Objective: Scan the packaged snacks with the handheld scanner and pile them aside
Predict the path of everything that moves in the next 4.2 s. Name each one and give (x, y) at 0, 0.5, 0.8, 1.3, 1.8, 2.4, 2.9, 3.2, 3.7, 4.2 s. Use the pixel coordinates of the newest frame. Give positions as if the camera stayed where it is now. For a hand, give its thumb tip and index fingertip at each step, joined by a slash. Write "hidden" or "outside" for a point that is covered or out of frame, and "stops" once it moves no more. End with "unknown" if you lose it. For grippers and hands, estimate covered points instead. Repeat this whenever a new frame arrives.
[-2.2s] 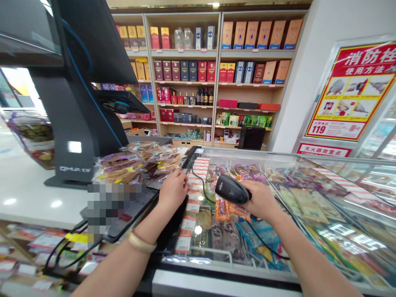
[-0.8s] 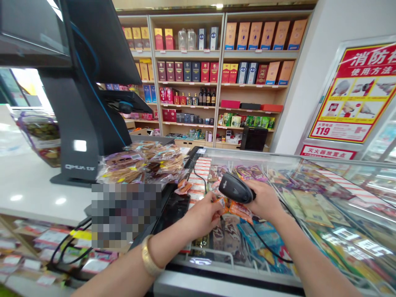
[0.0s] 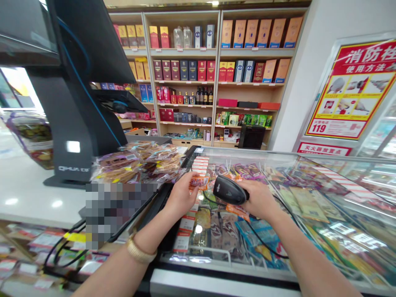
black handheld barcode scanner: (230, 191) (232, 187) (232, 186) (238, 179) (240, 177) (239, 182) (237, 182) (240, 180) stops
orange snack packet: (199, 181) (187, 175) (184, 177) (179, 178) stops
orange snack packet: hidden hidden hidden (217, 187) (218, 183) (214, 171) (213, 171) (197, 175) (194, 183) (194, 183)
left hand: (196, 186)/(200, 176) (185, 180)/(190, 176) (184, 181)/(186, 184) (198, 188)/(204, 180) (215, 184)/(217, 183) (202, 175)/(213, 170) (203, 176)/(212, 170) (196, 179)/(199, 178) (223, 195)/(231, 182) (218, 189)/(231, 186)
right hand: (238, 197)/(231, 190) (239, 195)/(233, 187) (238, 194)/(233, 185) (245, 189)/(240, 180) (246, 187)/(243, 179) (247, 190)/(240, 183) (244, 191)/(239, 184) (244, 189)/(242, 185) (247, 188)/(241, 179) (246, 189)/(242, 184)

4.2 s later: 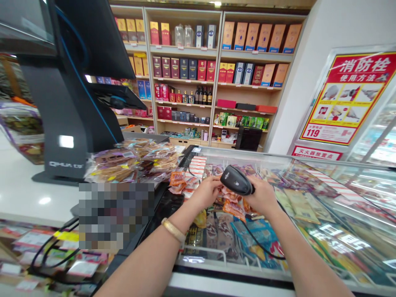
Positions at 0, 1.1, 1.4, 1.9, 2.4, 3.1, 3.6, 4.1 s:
orange snack packet: (220, 186) (204, 170) (181, 175) (182, 183) (182, 183) (182, 183) hidden hidden
orange snack packet: hidden (223, 189) (223, 189) (224, 190) (221, 184) (213, 174) (186, 171) (188, 177)
left hand: (215, 190)/(228, 187) (203, 169)/(204, 169) (194, 178)/(196, 180) (222, 194)/(231, 188) (216, 189)/(221, 185) (207, 181)/(212, 172) (197, 178)/(198, 176) (217, 192)/(217, 188)

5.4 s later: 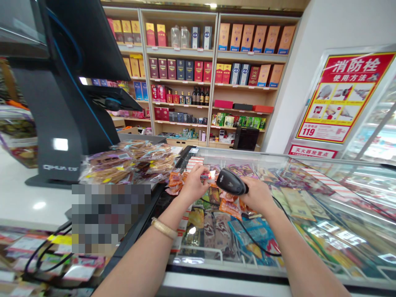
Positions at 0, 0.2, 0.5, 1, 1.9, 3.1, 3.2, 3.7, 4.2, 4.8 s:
black handheld barcode scanner: (231, 182) (232, 181) (234, 179) (235, 178) (233, 180) (235, 178) (236, 177) (237, 176) (238, 175) (234, 179)
orange snack packet: (209, 176) (208, 173) (178, 173) (175, 178) (175, 178) (175, 178) (175, 178) (175, 178) (175, 178) hidden
orange snack packet: hidden hidden (217, 185) (218, 185) (205, 172) (192, 173) (192, 173) (190, 176) (190, 176) hidden
orange snack packet: hidden hidden hidden hidden (228, 194) (228, 194) (228, 194) (229, 196) (225, 190) (206, 175)
left hand: (203, 182)/(209, 177) (201, 180)/(208, 175) (193, 179)/(191, 178) (209, 192)/(221, 189) (197, 170)/(200, 170) (194, 179)/(196, 177) (200, 178)/(202, 174) (233, 208)/(237, 198) (222, 192)/(228, 187) (202, 170)/(201, 173)
right hand: (240, 191)/(233, 183) (240, 190)/(234, 184) (240, 188)/(236, 183) (239, 188)/(236, 179) (240, 189)/(235, 182) (241, 188)/(236, 179) (239, 186)/(237, 176) (240, 185)/(239, 176) (242, 185)/(238, 176) (241, 188)/(237, 181)

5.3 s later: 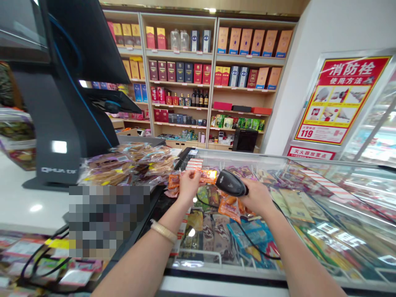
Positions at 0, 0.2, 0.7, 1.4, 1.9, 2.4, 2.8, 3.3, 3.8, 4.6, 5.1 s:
black handheld barcode scanner: (231, 183) (232, 181) (235, 180) (237, 179) (232, 183) (231, 184) (233, 179) (239, 174) (239, 174) (235, 182) (233, 184)
orange snack packet: (207, 176) (205, 174) (193, 175) (199, 176) hidden hidden hidden hidden hidden hidden hidden
orange snack packet: (230, 210) (230, 210) (230, 210) (228, 209) (201, 174) (201, 175) (201, 176) hidden hidden hidden hidden
orange snack packet: hidden hidden hidden hidden hidden hidden hidden (223, 191) (227, 194) (208, 177) (201, 171)
left hand: (201, 172)/(200, 174) (199, 172)/(197, 172) (191, 180)/(192, 179) (223, 201)/(217, 207) (196, 167)/(195, 172) (195, 167)/(194, 171) (193, 180)/(198, 177) (220, 176)/(223, 172) (224, 192)/(233, 187) (202, 175)/(206, 173) (206, 170)/(202, 167)
right hand: (238, 192)/(233, 186) (238, 191)/(235, 186) (239, 189)/(235, 183) (242, 188)/(237, 179) (239, 191)/(234, 186) (236, 192)/(231, 186) (239, 189)/(235, 183) (243, 184)/(242, 177) (243, 184)/(241, 178) (237, 191)/(235, 185) (238, 192)/(233, 187)

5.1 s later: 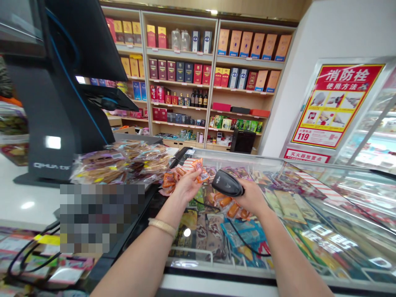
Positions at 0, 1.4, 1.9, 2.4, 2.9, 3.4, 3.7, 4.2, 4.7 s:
black handheld barcode scanner: (228, 184) (232, 178) (233, 176) (234, 177) (236, 176) (219, 186) (219, 186) (223, 183) (223, 181)
orange snack packet: (197, 171) (181, 172) (180, 174) (180, 174) (180, 174) hidden hidden hidden hidden
orange snack packet: hidden (221, 196) (230, 195) (218, 186) (208, 177) (201, 177) (201, 179) (200, 173) (203, 173)
left hand: (202, 169)/(198, 167) (193, 176)/(191, 169) (228, 197)/(234, 189) unknown
right hand: (232, 192)/(227, 187) (232, 188)/(232, 180) (235, 186)/(234, 180) (235, 186)/(234, 179) (236, 186)/(236, 180) (228, 196)/(222, 190) (227, 195)/(222, 190) (227, 193)/(223, 187) (227, 192)/(224, 187)

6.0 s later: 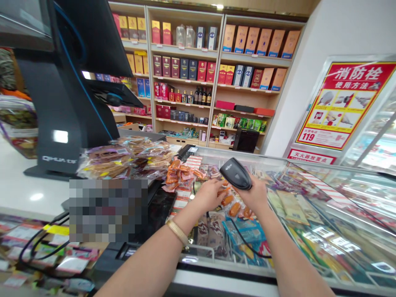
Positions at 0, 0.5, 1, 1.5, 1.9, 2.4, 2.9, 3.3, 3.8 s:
orange snack packet: (222, 191) (222, 188) (207, 172) (208, 171) (198, 172) (194, 177) (194, 177) hidden hidden
orange snack packet: (228, 200) (228, 200) (228, 200) (228, 200) (228, 200) (228, 200) (222, 185) (207, 173) (208, 171)
left hand: (223, 192)/(225, 187) (219, 195)/(225, 186) (204, 170)/(206, 169) (207, 171)/(208, 168) (202, 175)/(207, 176) (223, 193)/(224, 191) (221, 190)/(221, 185) (206, 170)/(205, 170) (207, 172)/(206, 170)
right hand: (236, 184)/(236, 179) (236, 184)/(236, 178) (235, 185)/(234, 180) (233, 188)/(229, 181) (234, 185)/(233, 181) (234, 185)/(234, 180) (235, 184)/(236, 178) (233, 186)/(232, 181) (231, 188)/(228, 183)

